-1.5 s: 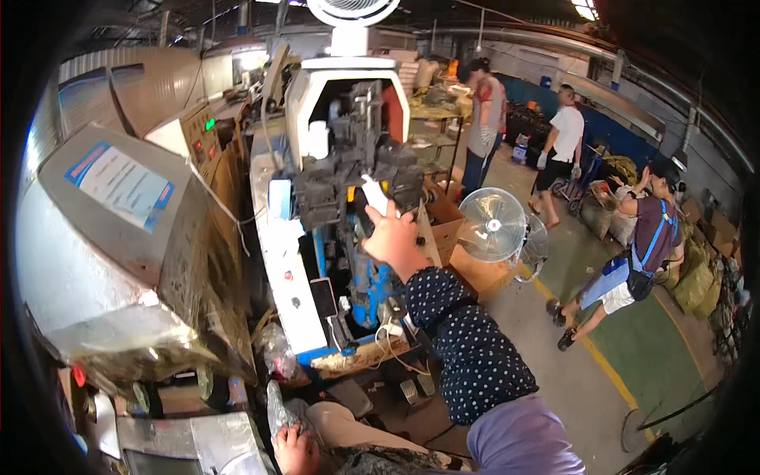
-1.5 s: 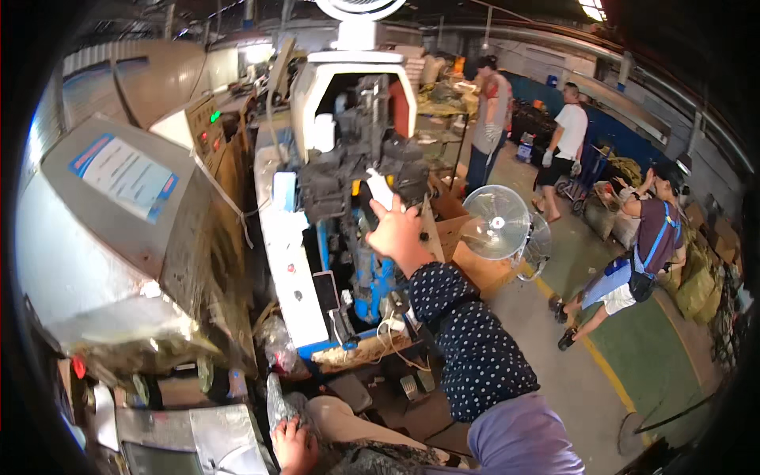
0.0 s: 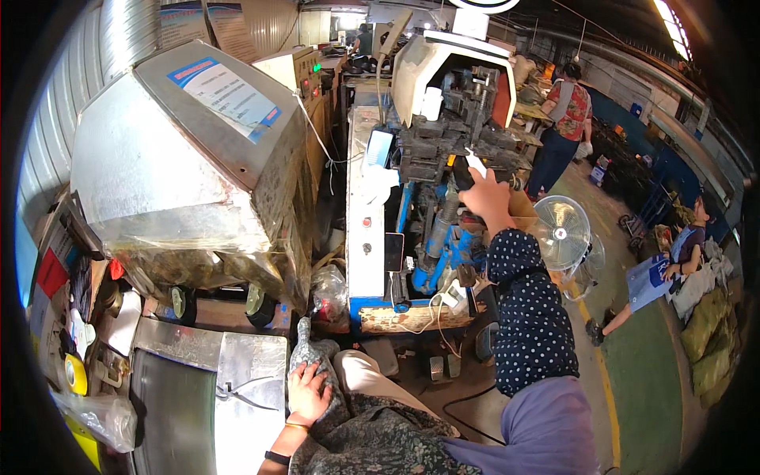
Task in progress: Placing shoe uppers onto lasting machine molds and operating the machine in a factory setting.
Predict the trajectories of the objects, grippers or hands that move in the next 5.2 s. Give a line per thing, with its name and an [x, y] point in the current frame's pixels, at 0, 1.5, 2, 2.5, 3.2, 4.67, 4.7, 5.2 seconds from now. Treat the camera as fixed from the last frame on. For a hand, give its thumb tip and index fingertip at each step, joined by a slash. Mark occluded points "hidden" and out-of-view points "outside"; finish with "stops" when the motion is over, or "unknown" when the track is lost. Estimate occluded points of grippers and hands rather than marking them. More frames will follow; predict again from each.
black shoe on last with white insole: [470, 170] [316, 397] [260, 298] stops
black shoe on last with white insole: hidden outside outside [164, 451] [326, 411] [308, 417] stops
left hand: [328, 389]/[326, 377] [232, 469]/[220, 461] outside [179, 473]/[169, 469] [306, 386]/[281, 357] [306, 388]/[291, 370] [304, 388]/[290, 370] [277, 375]/[281, 362]
right hand: [463, 199]/[472, 172] [321, 383]/[309, 367] [266, 376]/[257, 362] [274, 385]/[267, 374] [291, 372]/[286, 361] [335, 382]/[331, 394] [330, 386]/[330, 398] [332, 397]/[332, 389]

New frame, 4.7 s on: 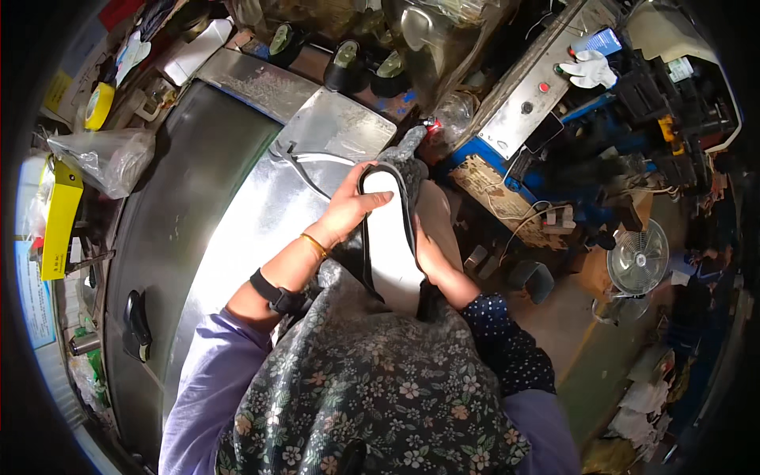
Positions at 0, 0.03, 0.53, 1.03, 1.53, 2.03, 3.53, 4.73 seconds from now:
black shoe on last with white insole: [389, 240] [387, 238] [399, 238] [369, 235] [371, 284] [375, 266] [388, 288] [576, 106]
metal lasting pliers: [306, 165] [306, 165] [306, 165] [306, 165] [300, 162] [434, 215] [408, 276] [312, 150]
left hand: [394, 197]/[387, 167] [391, 196]/[384, 165] [370, 162]/[382, 150] [380, 225]/[362, 193] [366, 303]/[373, 258] [368, 294]/[373, 250] [388, 293]/[373, 263] [373, 282]/[396, 243]
right hand: [423, 210]/[402, 219] [415, 211]/[398, 222] [410, 225]/[408, 213] [381, 215]/[399, 196] [304, 192]/[314, 162] [435, 238]/[433, 251] [417, 301]/[423, 299] [522, 197]/[552, 147]

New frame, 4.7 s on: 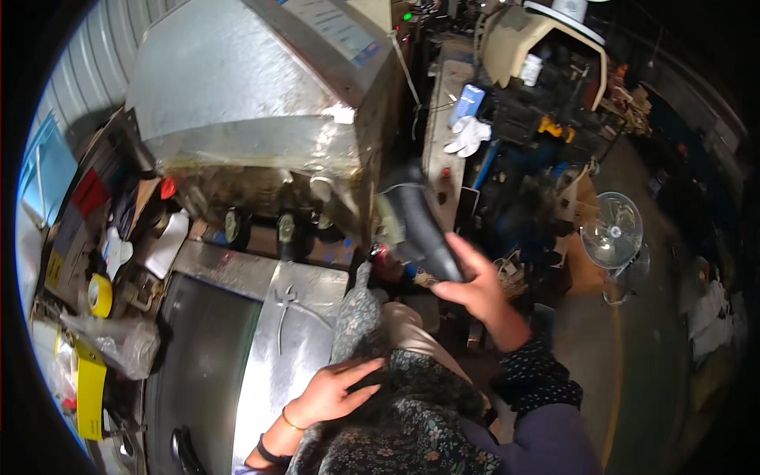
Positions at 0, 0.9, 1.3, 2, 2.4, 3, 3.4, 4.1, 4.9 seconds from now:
black shoe on last with white insole: [418, 226] [558, 176] [558, 159] [565, 182] [569, 198] stops
black shoe on last with white insole: [184, 452] [184, 452] [184, 452] [184, 452] [184, 452] [152, 436] [256, 361] [363, 369] [366, 350]
left hand: [372, 392]/[374, 359] [384, 387]/[383, 367] [379, 392]/[378, 372] [318, 407]/[310, 390] [227, 425]/[216, 413] [198, 427]/[195, 418] [284, 406]/[289, 401] [342, 302]/[355, 306] [360, 321]/[350, 302]
right hand: [442, 286]/[449, 236] [543, 210]/[557, 179] [543, 190]/[556, 165] unknown

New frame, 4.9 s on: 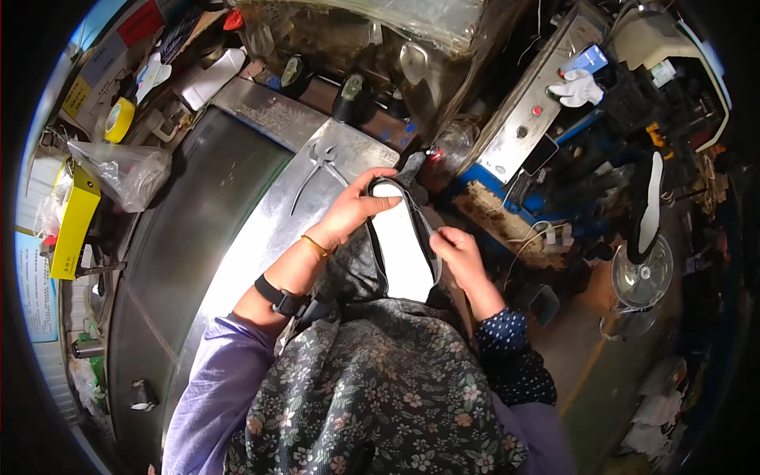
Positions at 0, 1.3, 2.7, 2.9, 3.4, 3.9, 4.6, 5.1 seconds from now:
black shoe on last with white insole: [400, 241] [391, 232] [394, 295] [399, 294] [424, 299] [418, 306] [396, 317] [352, 313]
metal lasting pliers: [318, 175] [318, 175] [412, 196] [475, 252] [454, 302] [458, 322] [358, 185] [312, 221]
left hand: [397, 209]/[393, 185] [376, 245]/[361, 223] [415, 295]/[408, 274] [416, 295]/[414, 275] [425, 298]/[436, 277] [444, 294]/[428, 284] [379, 324]/[389, 274] [380, 309]/[381, 270]
right hand: [434, 231]/[422, 241] [387, 257]/[407, 226] [398, 190]/[398, 196] [465, 270]/[464, 276] [454, 322]/[459, 316] [463, 341]/[470, 336] [373, 207]/[377, 198] [399, 252]/[401, 249]

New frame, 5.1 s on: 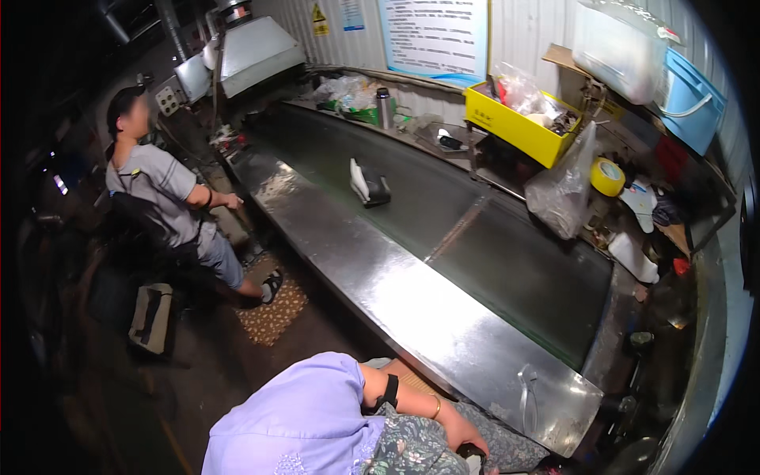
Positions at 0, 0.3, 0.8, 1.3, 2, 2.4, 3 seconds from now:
black shoe on last with white insole: [473, 460] [479, 454] [477, 466] [485, 419] hidden hidden [484, 330]
left hand: [449, 461]/[483, 461] [458, 455]/[485, 452] [454, 460]/[487, 450] [518, 378]/[516, 388] [465, 446]/[473, 443] outside [487, 332]/[496, 297]
right hand: [486, 465]/[487, 465] [490, 445]/[489, 446] [502, 448]/[493, 445] [501, 440]/[499, 424] unknown

